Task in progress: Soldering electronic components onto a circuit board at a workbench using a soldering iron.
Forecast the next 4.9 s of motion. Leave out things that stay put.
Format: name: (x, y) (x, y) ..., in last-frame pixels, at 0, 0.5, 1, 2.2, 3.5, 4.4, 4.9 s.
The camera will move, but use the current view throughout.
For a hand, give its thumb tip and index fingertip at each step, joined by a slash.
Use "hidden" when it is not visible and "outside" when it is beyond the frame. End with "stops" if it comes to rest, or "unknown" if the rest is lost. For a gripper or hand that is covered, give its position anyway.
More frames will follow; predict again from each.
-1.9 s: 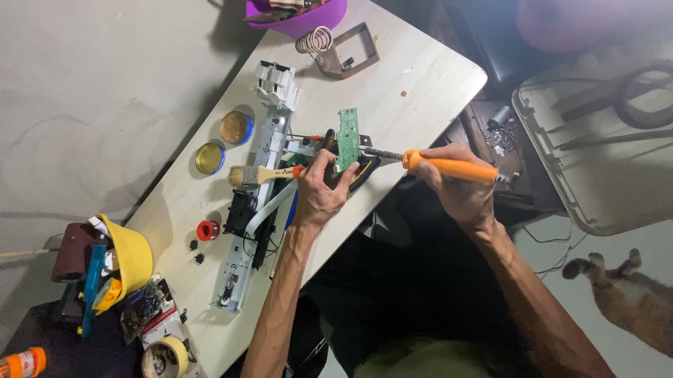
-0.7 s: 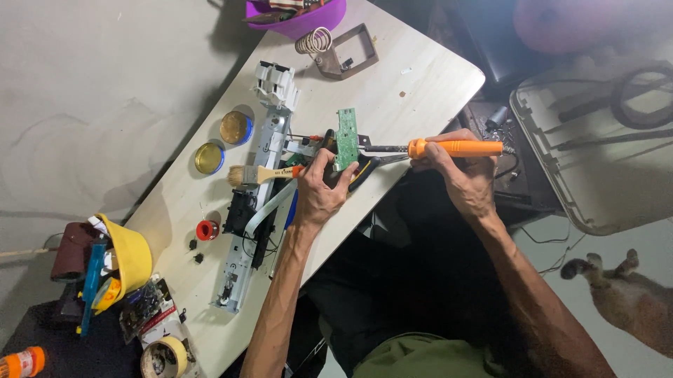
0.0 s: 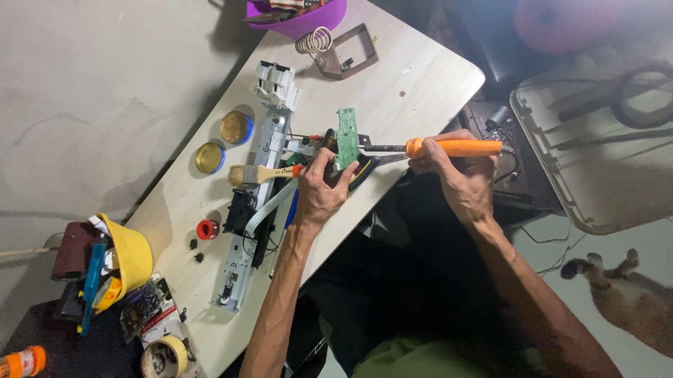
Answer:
green circuit board: (347, 138) (349, 138) (349, 137) (348, 138) (348, 138) (345, 134) (314, 134)
orange soldering iron: (433, 148) (435, 149) (434, 150) (430, 148) (427, 152) (455, 170) (449, 180)
left hand: (359, 166)/(340, 170) (358, 165)/(340, 170) (357, 166)/(340, 171) (360, 166)/(342, 170) (359, 166)/(341, 169) (351, 163)/(332, 166) (327, 160)/(316, 163)
right hand: (419, 144)/(420, 142) (422, 143)/(423, 139) (428, 141)/(427, 140) (415, 143)/(418, 136) (407, 154)/(413, 141) (456, 163)/(454, 151) (452, 177)/(463, 163)

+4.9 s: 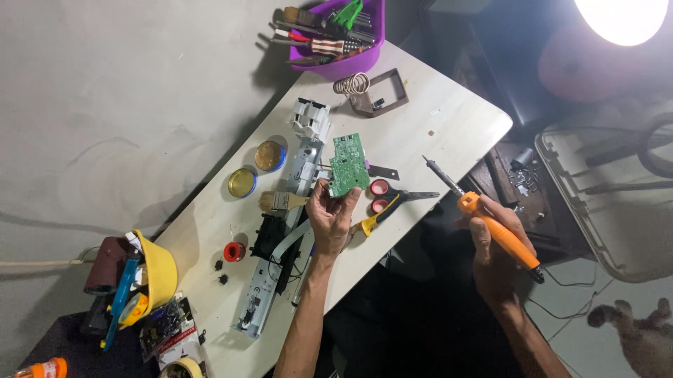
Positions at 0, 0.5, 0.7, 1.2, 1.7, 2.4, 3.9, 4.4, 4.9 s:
orange soldering iron: (482, 215) (465, 218) (457, 221) (443, 223) (435, 218) stops
right hand: (484, 213)/(496, 199) (457, 222)/(471, 202) (451, 227)/(462, 206) (432, 224)/(440, 206) (427, 220)/(434, 205) (422, 225)/(430, 209) stops

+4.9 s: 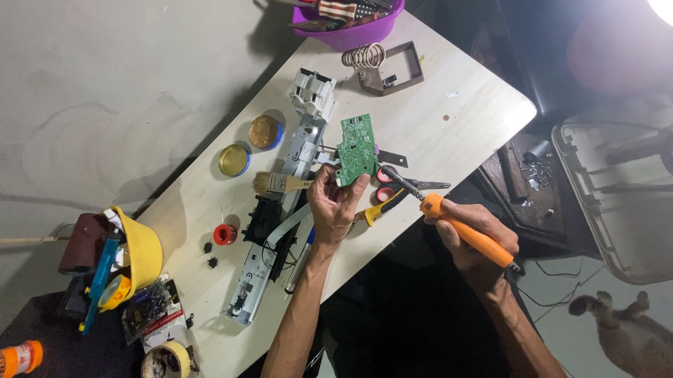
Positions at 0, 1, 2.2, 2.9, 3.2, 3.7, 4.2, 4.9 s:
green circuit board: (357, 149) (357, 150) (356, 153) (356, 152) (356, 152) (358, 154) (372, 164) (389, 175)
orange soldering iron: (445, 214) (445, 214) (444, 216) (442, 216) (443, 215) (451, 211) (476, 221) (489, 225)
left hand: (371, 178)/(357, 176) (371, 179)/(357, 178) (373, 176)/(355, 179) (372, 177)/(355, 177) (375, 178)/(357, 177) (380, 180)/(358, 181) (383, 196)/(357, 195) (384, 202)/(385, 196)
right hand: (435, 218)/(443, 203) (436, 217)/(444, 202) (437, 220)/(446, 204) (434, 219)/(442, 206) (434, 218)/(442, 204) (447, 215)/(451, 195) (468, 220)/(468, 206) (481, 225)/(479, 208)

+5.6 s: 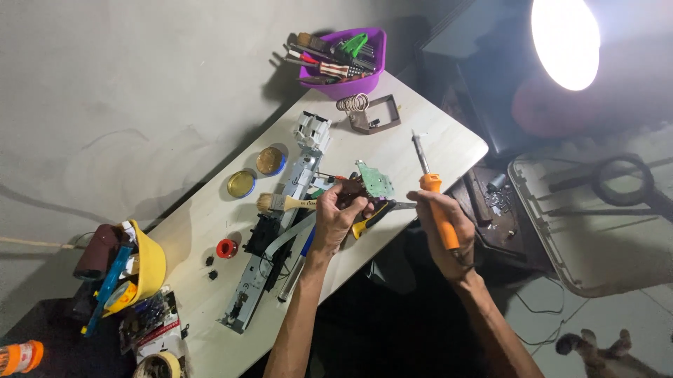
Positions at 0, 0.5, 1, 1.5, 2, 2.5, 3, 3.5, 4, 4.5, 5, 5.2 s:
green circuit board: (374, 182) (374, 185) (392, 174) (395, 169) (368, 163) (366, 170) (365, 179) stops
orange soldering iron: (433, 193) (409, 178) (428, 180) (430, 181) (441, 182) (444, 193) (432, 177) stops
left hand: (369, 201)/(369, 198) (359, 200)/(361, 186) (404, 198)/(372, 165) (404, 195)/(382, 165) (380, 182)/(360, 155) (351, 180)/(353, 151) (340, 182)/(344, 164) (346, 177)/(355, 157) stops
right hand: (415, 202)/(417, 188) (379, 213)/(395, 178) (403, 199)/(421, 173) (394, 201)/(418, 176) (433, 194)/(437, 173) (463, 195)/(444, 189) (442, 169)/(428, 170) stops

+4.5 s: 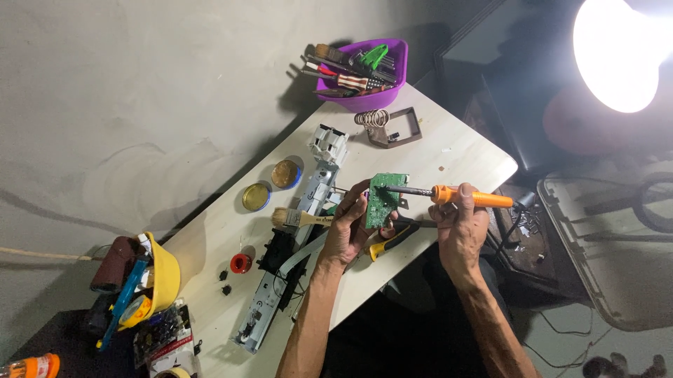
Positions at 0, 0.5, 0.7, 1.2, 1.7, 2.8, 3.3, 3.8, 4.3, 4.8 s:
right hand: (465, 186)/(450, 190) (465, 187)/(452, 189) (465, 187)/(452, 190) (465, 187)/(451, 191) (465, 186)/(452, 191) (465, 187)/(452, 196) (465, 186)/(451, 196) (469, 189)/(454, 206) stops

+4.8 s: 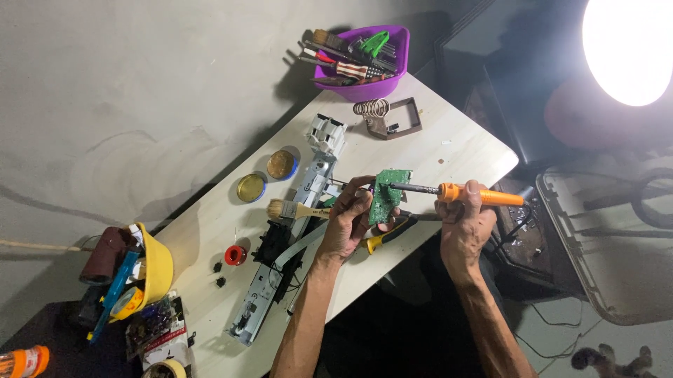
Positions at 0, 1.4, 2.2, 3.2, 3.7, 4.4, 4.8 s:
orange soldering iron: (459, 193) (430, 240) (424, 241) stops
right hand: (472, 184)/(457, 196) (420, 242)/(429, 227) (411, 244)/(420, 230) (410, 247)/(421, 232) (410, 247)/(416, 232) (409, 248)/(419, 231) (413, 241)/(423, 227)

